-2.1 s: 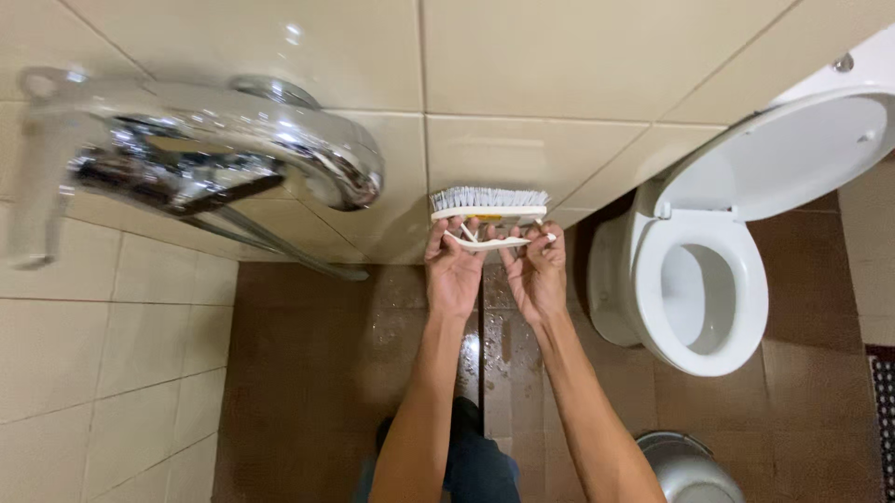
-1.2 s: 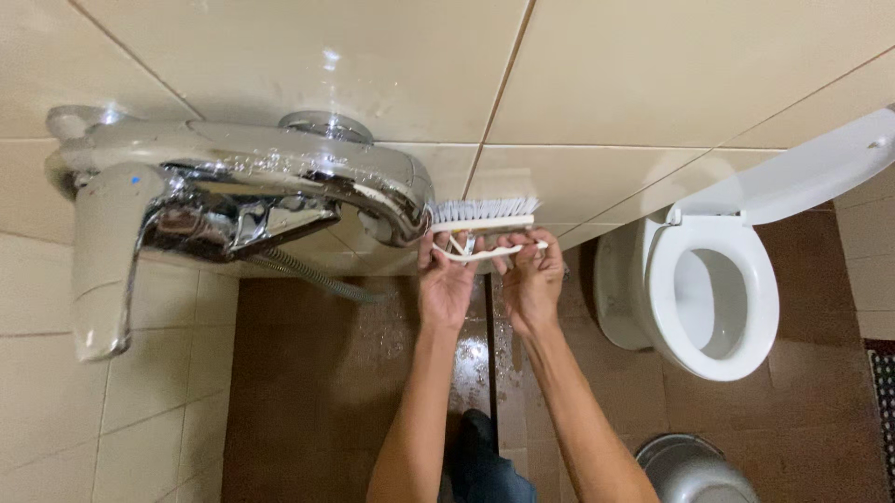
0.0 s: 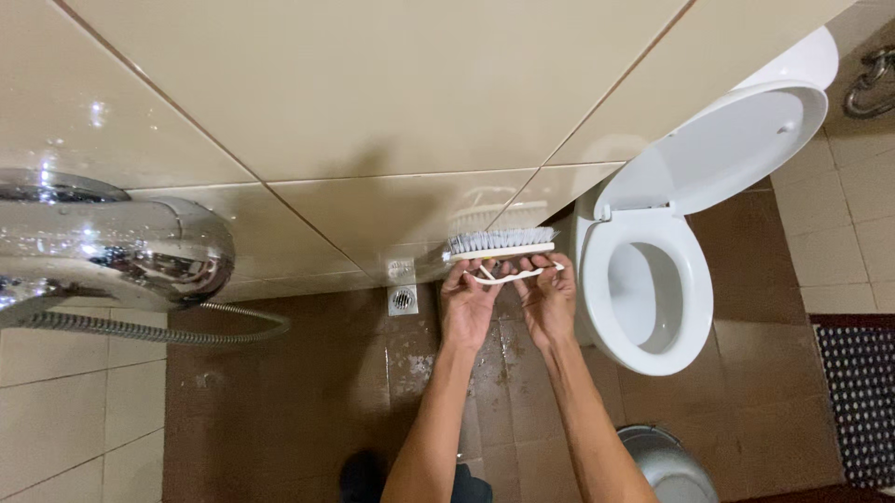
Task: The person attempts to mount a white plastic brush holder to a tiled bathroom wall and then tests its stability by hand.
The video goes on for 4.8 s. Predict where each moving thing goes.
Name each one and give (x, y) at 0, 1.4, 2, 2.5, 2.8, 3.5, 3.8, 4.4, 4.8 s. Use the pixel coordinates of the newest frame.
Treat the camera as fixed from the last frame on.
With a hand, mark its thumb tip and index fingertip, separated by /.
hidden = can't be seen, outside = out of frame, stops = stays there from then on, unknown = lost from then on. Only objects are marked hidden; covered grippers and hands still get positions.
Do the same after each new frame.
white plastic scrub brush: (501, 253) (336, 260) (458, 256) (513, 258) (479, 258) (304, 284) (286, 283) (396, 270) (479, 273)
left hand: (473, 276)/(466, 263) (302, 296)/(287, 282) (427, 281)/(417, 273) (483, 279)/(474, 274) (453, 282)/(443, 272) (276, 303)/(262, 294) (259, 311)/(241, 298) (374, 291)/(361, 279) (453, 294)/(440, 278)
right hand: (551, 263)/(547, 256) (392, 275)/(388, 267) (515, 270)/(512, 258) (564, 270)/(561, 260) (527, 270)/(520, 262) (348, 289)/(344, 282) (336, 290)/(332, 284) (438, 281)/(432, 274) (522, 280)/(518, 274)

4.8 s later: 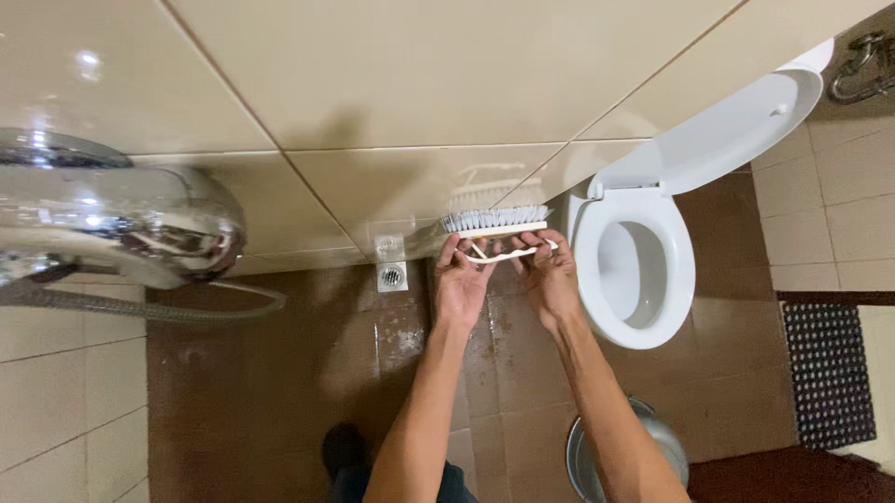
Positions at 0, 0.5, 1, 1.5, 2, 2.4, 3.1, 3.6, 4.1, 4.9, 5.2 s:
white plastic scrub brush: (498, 232) (425, 226) (322, 225) (380, 222) (474, 233) (486, 243) (341, 224) (330, 225) (328, 233) (317, 237) (312, 233)
left hand: (468, 252)/(456, 236) (394, 251)/(383, 232) (284, 253)/(266, 232) (349, 255)/(341, 241) (447, 255)/(436, 245) (460, 258)/(454, 250) (291, 242)/(290, 235) (291, 244)/(283, 228) (286, 251)/(285, 233) (277, 255)/(272, 238) (278, 254)/(269, 238)
right hand: (544, 242)/(539, 236) (468, 241)/(466, 235) (361, 237)/(353, 232) (432, 232)/(428, 223) (520, 246)/(516, 237) (526, 253)/(522, 249) (379, 239)/(374, 236) (377, 239)/(377, 226) (372, 245)/(373, 233) (361, 254)/(360, 248) (362, 248)/(357, 243)

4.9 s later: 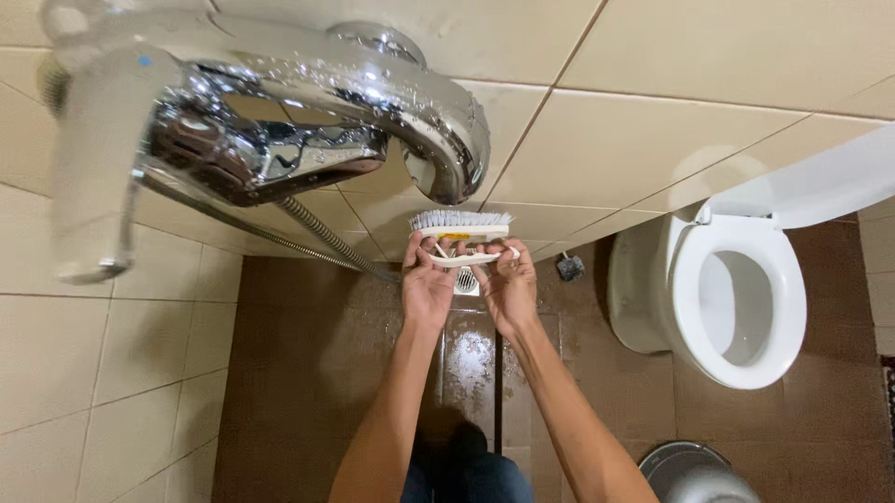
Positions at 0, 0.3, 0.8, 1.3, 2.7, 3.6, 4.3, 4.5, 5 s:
left hand: (423, 250)/(420, 234) (429, 247)/(422, 232) (432, 245)/(427, 232) (429, 259)/(425, 246) (422, 243)/(411, 228) (430, 257)/(416, 235) (443, 259)/(430, 237) (446, 260)/(434, 242) (427, 256)/(425, 242)

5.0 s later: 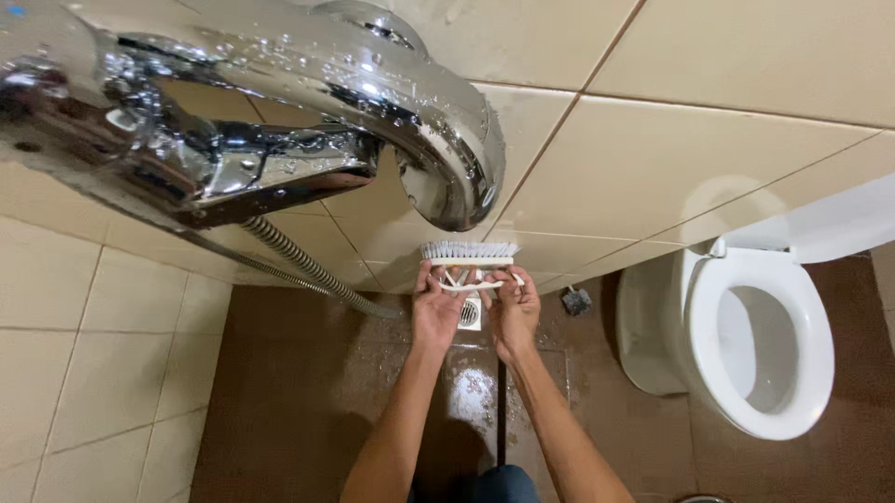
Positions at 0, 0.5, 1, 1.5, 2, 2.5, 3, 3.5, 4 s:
white plastic scrub brush: (470, 263) (462, 262) (460, 263) (457, 269) (448, 272) (440, 276) (439, 283) stops
left hand: (431, 277)/(430, 263) (436, 286)/(424, 261) (440, 282)/(428, 263) (429, 278)/(428, 270) (429, 286)/(418, 272) (415, 284)/(413, 272) (413, 287)/(412, 275) (417, 288)/(415, 277) (421, 290)/(419, 278)
right hand: (509, 279)/(509, 268) (498, 278)/(497, 267) (493, 275)/(491, 268) (487, 280)/(485, 273) (475, 284)/(476, 275) (466, 287)/(465, 276) (463, 296)/(465, 286) stops

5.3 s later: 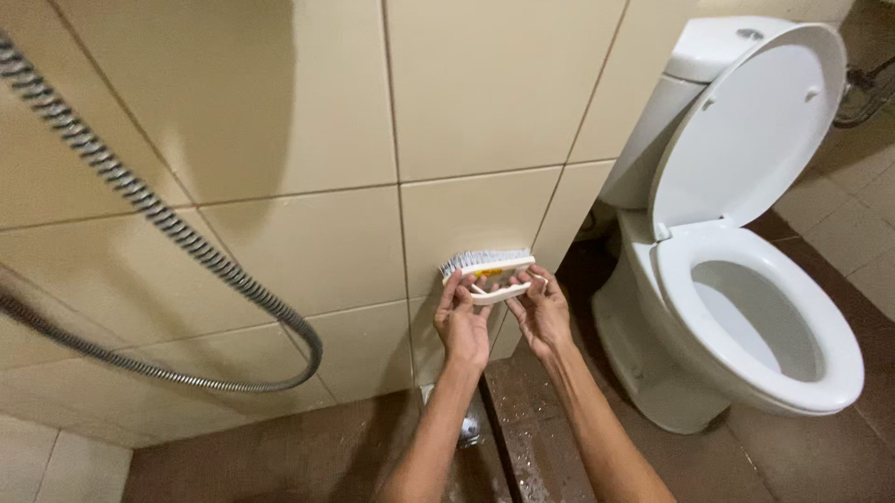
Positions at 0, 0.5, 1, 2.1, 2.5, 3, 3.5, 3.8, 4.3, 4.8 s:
white plastic scrub brush: (488, 271) (369, 275) (364, 274) (483, 267) (485, 270) (424, 285) (345, 280) (320, 246) (310, 239) (313, 256)
left hand: (461, 288)/(461, 272) (331, 294)/(330, 278) (332, 296)/(321, 280) (464, 294)/(454, 272) (464, 294)/(458, 273) (394, 303)/(392, 286) (315, 303)/(310, 285) (284, 277)/(276, 255) (272, 268)/(260, 246) (276, 283)/(267, 260)
right hand: (537, 279)/(531, 268) (416, 279)/(411, 270) (409, 278)/(407, 268) (534, 273)/(530, 264) (534, 274)/(528, 267) (467, 291)/(463, 283) (392, 279)/(386, 278) (382, 246)/(378, 244) (367, 240)/(364, 237) (365, 255)/(357, 247)

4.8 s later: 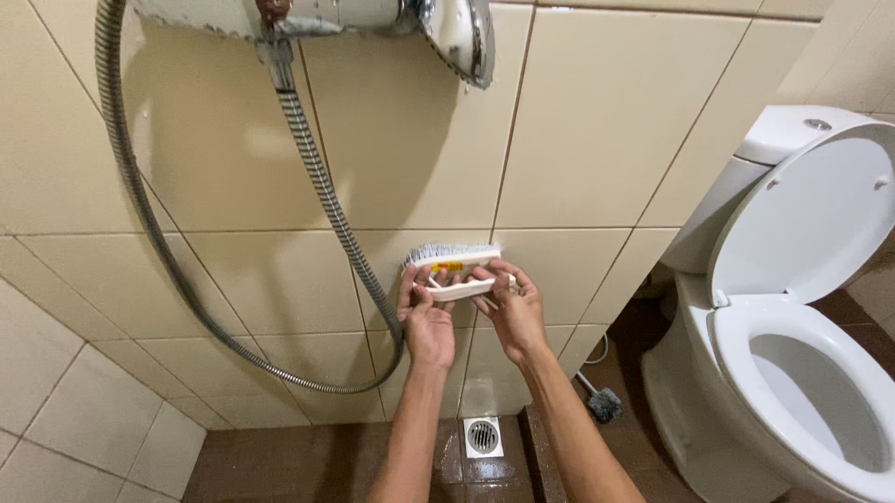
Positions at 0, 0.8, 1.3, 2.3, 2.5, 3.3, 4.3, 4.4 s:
white plastic scrub brush: (454, 267) (463, 273) (462, 283) (459, 309) (454, 313) (448, 318) (440, 325) (438, 329)
left hand: (421, 285)/(416, 265) (434, 295)/(425, 277) (434, 307)/(426, 292) (434, 335)/(417, 322) (428, 336)/(415, 326) (417, 338)/(413, 329) (412, 348)/(408, 344) (408, 351)/(404, 345)
right hand: (501, 272)/(491, 264) (513, 278)/(508, 271) (506, 287)/(503, 281) (498, 315)/(496, 306) (493, 320)/(490, 312) (483, 323)/(479, 316) (472, 333)/(471, 326) (470, 336)/(469, 329)

